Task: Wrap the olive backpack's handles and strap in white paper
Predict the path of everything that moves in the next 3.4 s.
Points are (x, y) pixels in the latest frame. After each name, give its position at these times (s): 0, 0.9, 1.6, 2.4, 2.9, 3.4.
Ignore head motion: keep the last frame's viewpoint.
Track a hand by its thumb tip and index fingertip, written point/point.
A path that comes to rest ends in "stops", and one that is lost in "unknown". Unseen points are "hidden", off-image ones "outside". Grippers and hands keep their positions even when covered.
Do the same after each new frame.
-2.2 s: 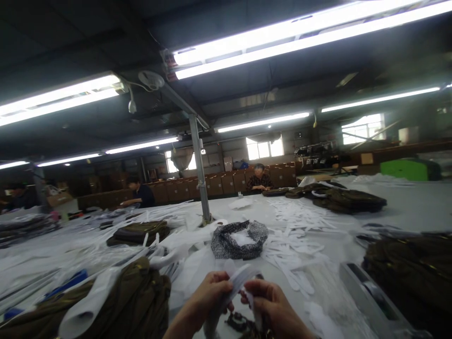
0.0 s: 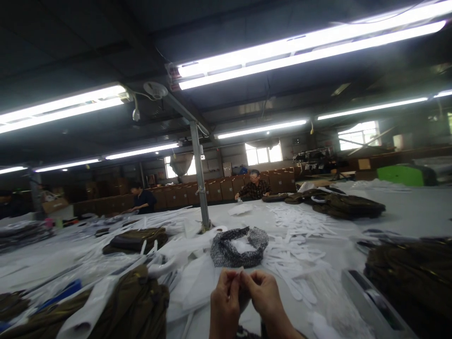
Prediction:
olive backpack: (249, 333) (251, 334) outside (259, 329) (246, 314) (260, 333)
narrow white paper strip: (240, 271) (246, 272) (255, 265) (248, 248) (245, 242) (240, 241)
right hand: (241, 270)/(244, 287) (244, 269)/(249, 281) (247, 270)/(247, 274) (252, 251)/(248, 253) (245, 248)/(241, 252) (249, 260)/(246, 245)

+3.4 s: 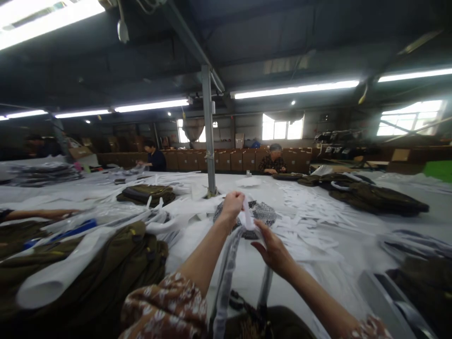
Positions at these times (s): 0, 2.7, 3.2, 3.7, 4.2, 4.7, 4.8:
olive backpack: (261, 325) hidden hidden hidden outside stops
narrow white paper strip: (247, 215) (239, 233) stops
small white paper piece: hidden hidden hidden hidden (310, 292) (329, 292) (328, 289)
right hand: (257, 241)/(256, 224) (333, 303)/(329, 312) outside outside (312, 307)/(321, 321) (331, 312)/(336, 313) (330, 308)/(334, 307)

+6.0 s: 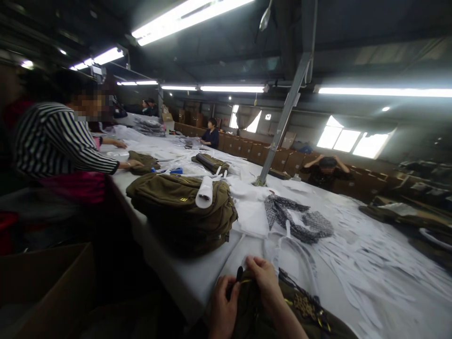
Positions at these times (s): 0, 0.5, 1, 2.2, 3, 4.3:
small white paper piece: (246, 263) (243, 263) (241, 266) (236, 275) (234, 272) (236, 275)
right hand: (247, 256)/(248, 266) (246, 256)/(245, 268) (240, 269)/(245, 275) (240, 275)/(237, 269) (237, 278)/(235, 275) (241, 279)/(242, 286)

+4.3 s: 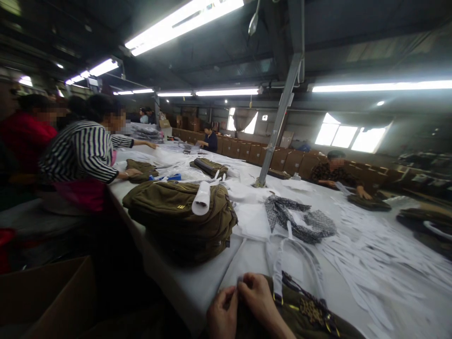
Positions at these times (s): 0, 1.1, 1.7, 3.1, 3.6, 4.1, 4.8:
olive backpack: (293, 317) (300, 325) outside hidden outside outside outside
small white paper piece: (239, 282) (243, 289) (248, 291) hidden (249, 286) (242, 288) (242, 288)
left hand: (237, 291)/(238, 289) (241, 293)/(242, 299) (246, 301)/(241, 302) unknown
right hand: (244, 287)/(245, 293) (243, 281)/(244, 293) (264, 275)/(258, 283) outside outside (247, 304)/(245, 314) (245, 295)/(245, 304)

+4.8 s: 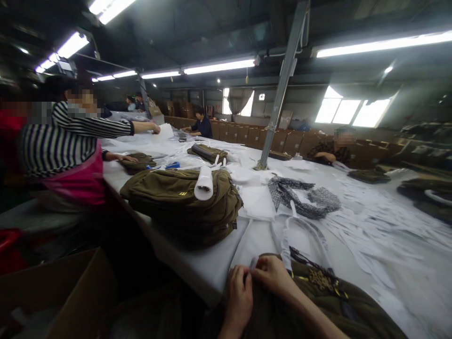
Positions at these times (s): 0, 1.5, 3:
olive backpack: (311, 306) (329, 323) (339, 327)
right hand: (256, 271)/(256, 279) (266, 268)/(260, 270) (261, 271)/(260, 273)

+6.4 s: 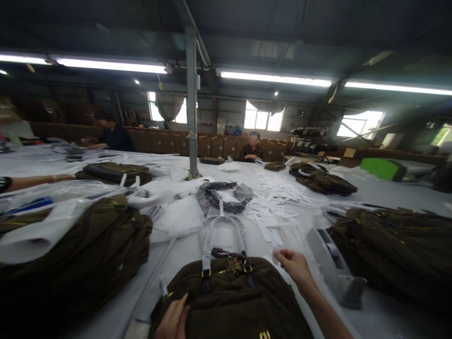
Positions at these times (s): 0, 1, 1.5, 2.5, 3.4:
olive backpack: (233, 306) (216, 314) (221, 309) (221, 303) (224, 299)
small white paper piece: (277, 254) (191, 281) (184, 291) (180, 298) (184, 298)
left hand: (188, 309)/(192, 297) (181, 311)/(189, 302) (178, 315)/(179, 305) (178, 312)/(182, 315) (179, 309)/(184, 307)
right hand: (274, 253)/(276, 259) (188, 277)/(192, 277) (184, 287)/(185, 298) (180, 300)/(176, 301) (183, 307)/(179, 309)

